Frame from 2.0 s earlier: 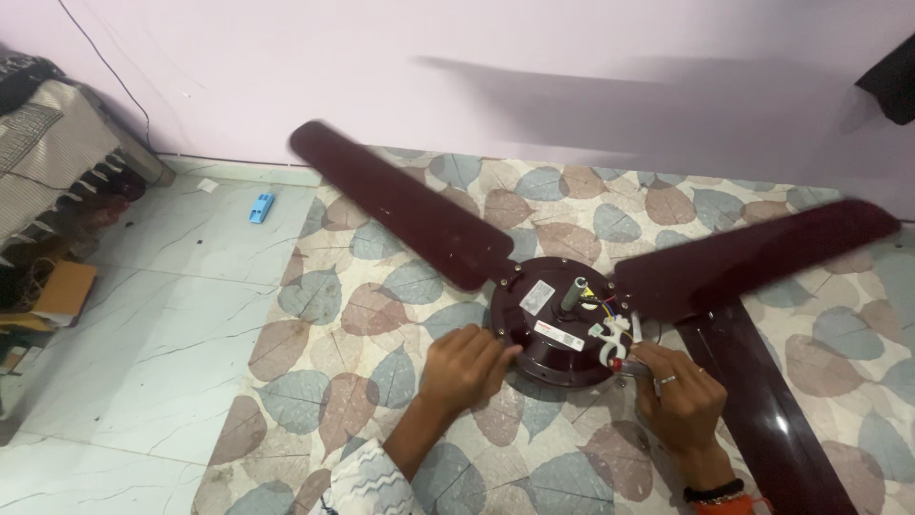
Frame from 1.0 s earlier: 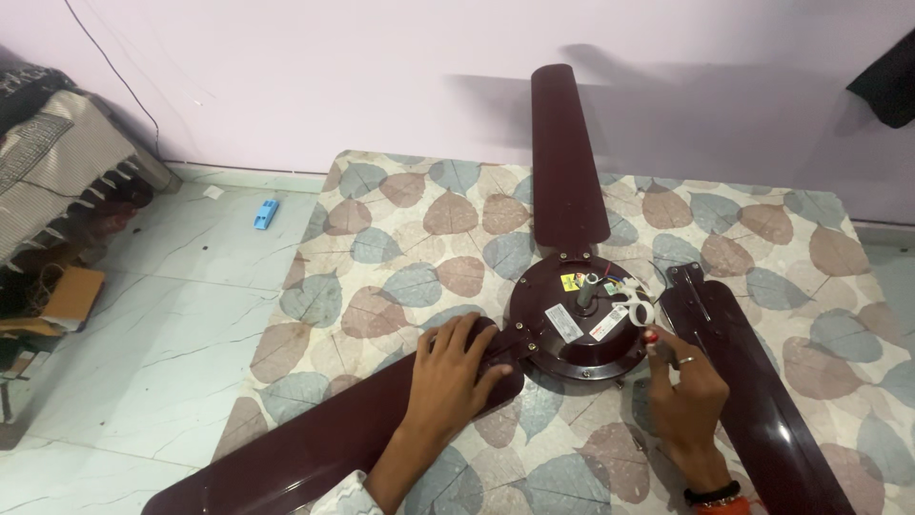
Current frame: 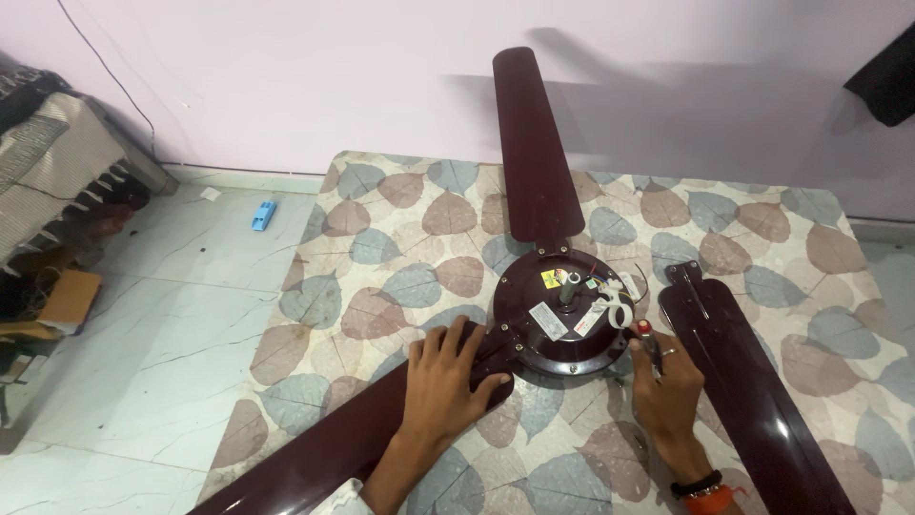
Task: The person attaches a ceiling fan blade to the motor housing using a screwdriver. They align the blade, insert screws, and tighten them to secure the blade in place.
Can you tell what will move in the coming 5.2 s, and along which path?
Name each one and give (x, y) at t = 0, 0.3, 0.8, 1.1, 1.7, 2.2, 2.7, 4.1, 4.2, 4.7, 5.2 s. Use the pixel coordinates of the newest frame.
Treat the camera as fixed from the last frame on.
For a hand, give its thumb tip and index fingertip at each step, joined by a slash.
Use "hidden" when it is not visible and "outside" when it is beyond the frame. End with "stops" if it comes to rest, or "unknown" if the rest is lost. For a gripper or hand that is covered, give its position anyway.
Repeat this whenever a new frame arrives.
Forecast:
maroon fan blade: (755, 401) (755, 401) (755, 401) (755, 401) (755, 401) (788, 406) (785, 415) (776, 404) (779, 408) (781, 414) (786, 417)
screwdriver with red cap: (650, 343) (650, 344) (645, 344) (646, 345) (718, 316) (702, 324) (697, 330) (661, 313) (670, 311) (679, 318) (667, 323)
left hand: (505, 378)/(479, 327) (504, 378)/(483, 328) (503, 383)/(483, 328) (507, 384)/(494, 320) (606, 344)/(625, 323) (601, 343)/(633, 297) (598, 347)/(630, 293) (618, 350)/(634, 291) (619, 349)/(633, 293) (619, 351)/(629, 298) (616, 347)/(624, 329)
right hand: (635, 342)/(638, 328) (635, 340)/(636, 324) (634, 339)/(634, 317) (634, 340)/(633, 317) (720, 319)/(722, 314) (661, 336)/(726, 304) (666, 336)/(718, 320) (641, 324)/(667, 287) (646, 327)/(671, 290) (647, 331)/(667, 301) (641, 334)/(656, 305)

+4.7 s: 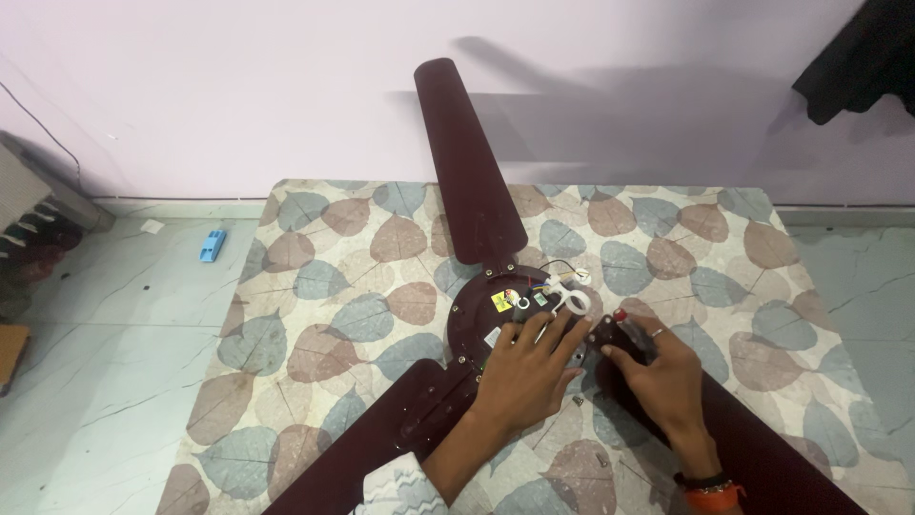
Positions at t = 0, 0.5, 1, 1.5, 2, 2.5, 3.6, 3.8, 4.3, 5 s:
maroon fan blade: (736, 436) (743, 440) (758, 450) (766, 443) (768, 421) stops
screwdriver with red cap: (635, 333) (623, 340) (634, 391) (629, 399) (634, 398) (632, 467) (624, 450) (637, 459) (659, 470) (593, 450)
left hand: (578, 374)/(583, 320) (574, 370)/(581, 351) (573, 368)/(578, 351) (577, 372)/(580, 356) (579, 375)/(581, 361) (578, 373)/(581, 360) (580, 373)/(584, 346) stops
right hand: (605, 349)/(623, 316) (599, 353)/(611, 322) (603, 438)/(646, 360) (646, 428)/(631, 348) (656, 418)/(627, 343) (630, 467)/(623, 446) (602, 462)/(622, 438) (614, 468)/(629, 442) (648, 476)/(648, 470) (597, 461)/(596, 437)

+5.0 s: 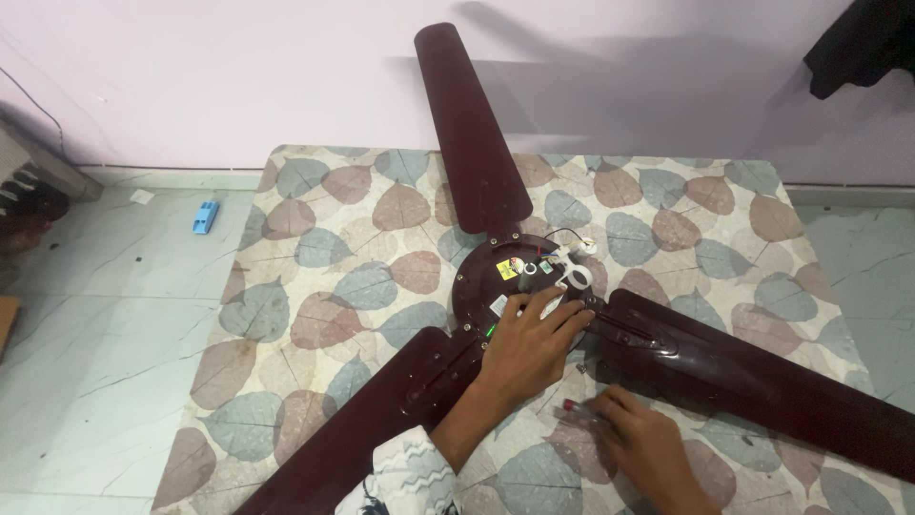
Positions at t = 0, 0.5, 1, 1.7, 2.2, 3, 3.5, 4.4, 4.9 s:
screwdriver with red cap: (589, 415) (571, 387) (570, 383) (631, 356) (611, 324) (599, 334) (598, 347) (596, 360) (599, 361)
right hand: (593, 425)/(591, 403) (589, 405)/(583, 366) (597, 404)/(583, 362) (615, 358)/(616, 339) (606, 325)/(603, 311) (608, 332)/(598, 314) (593, 357)/(592, 316) (621, 362)/(595, 315) (621, 360)/(592, 319)

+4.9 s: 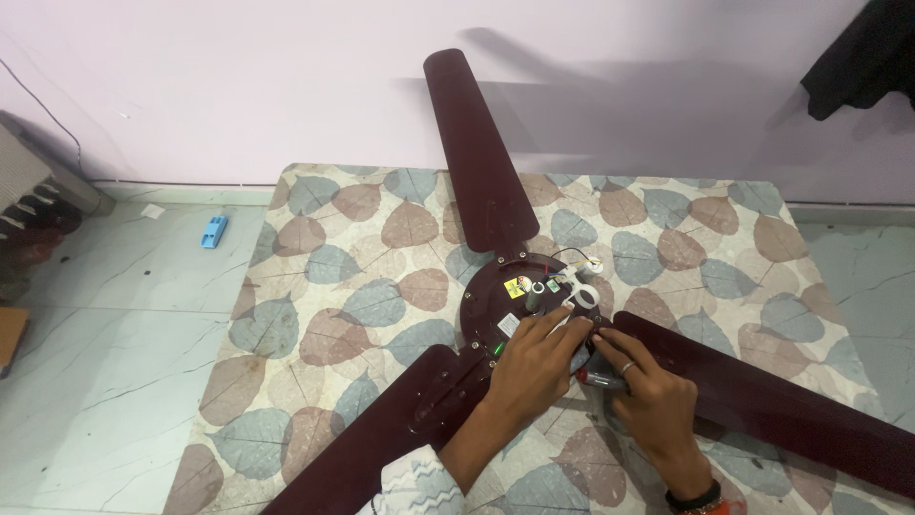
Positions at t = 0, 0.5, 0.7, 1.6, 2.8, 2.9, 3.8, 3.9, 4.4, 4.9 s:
screwdriver with red cap: (603, 381) (604, 379) (600, 382) (598, 382) (712, 344) (698, 332) (642, 334) (640, 331) (627, 315) (622, 317)
left hand: (562, 353)/(583, 321) (561, 353)/(583, 324) (561, 354)/(582, 325) (572, 367)/(593, 329) (574, 353)/(591, 327) (574, 353)/(593, 328) (574, 354)/(593, 327) (575, 353)/(593, 326) (581, 351)/(586, 335) (582, 337)/(587, 309)
right hand: (625, 380)/(596, 338) (624, 379)/(600, 336) (625, 381)/(596, 338) (615, 383)/(597, 340) (683, 321)/(637, 337) (660, 314)/(630, 335) (603, 322)/(604, 328) (599, 323)/(604, 326) (595, 309)/(596, 314) (596, 309)/(595, 313)

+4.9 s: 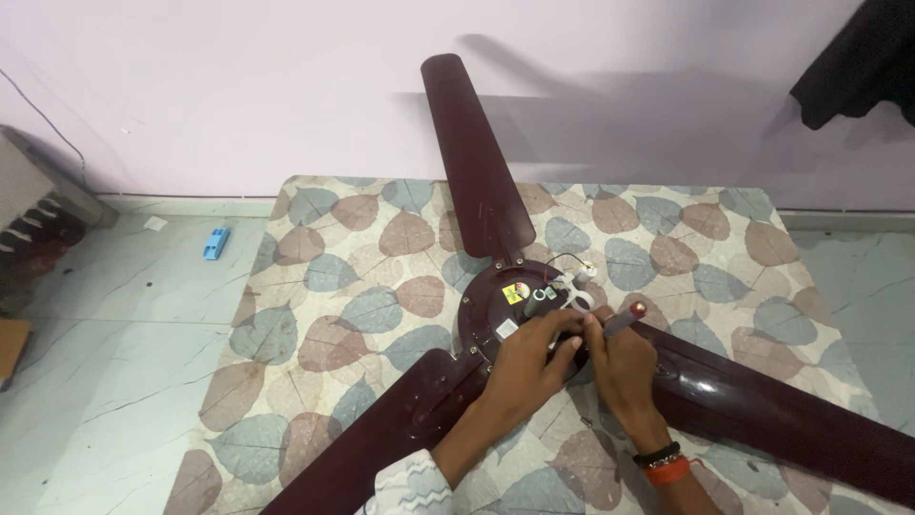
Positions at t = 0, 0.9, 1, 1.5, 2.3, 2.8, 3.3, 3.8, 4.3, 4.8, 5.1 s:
left hand: (574, 344)/(578, 317) (613, 318)/(612, 298) (614, 320)/(611, 299) (602, 314)/(612, 290) (610, 325)/(629, 293) (605, 318)/(621, 293) (610, 326)/(619, 296) (605, 324)/(634, 291) (621, 330)/(625, 304) (612, 332)/(642, 305) (607, 330)/(641, 299)
right hand: (589, 317)/(588, 321) (590, 339)/(591, 333) (594, 339)/(594, 331) (590, 343)/(588, 332) (595, 347)/(594, 337) (596, 342)/(592, 331) (596, 344)/(592, 339) stops

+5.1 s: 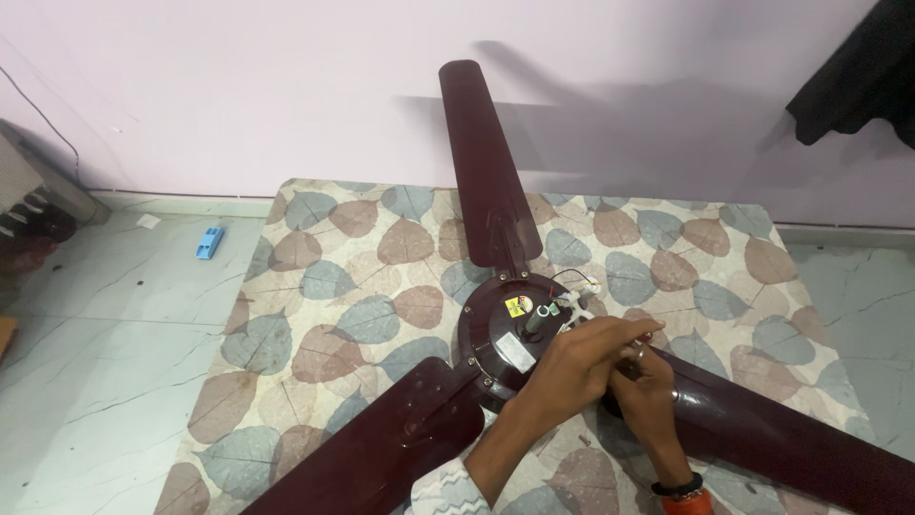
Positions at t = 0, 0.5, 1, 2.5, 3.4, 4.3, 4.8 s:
left hand: (617, 350)/(653, 321) (607, 354)/(652, 333) (639, 362)/(651, 337) (633, 354)/(651, 338) (632, 355)/(653, 327) (639, 356)/(643, 333) (630, 350)/(649, 328)

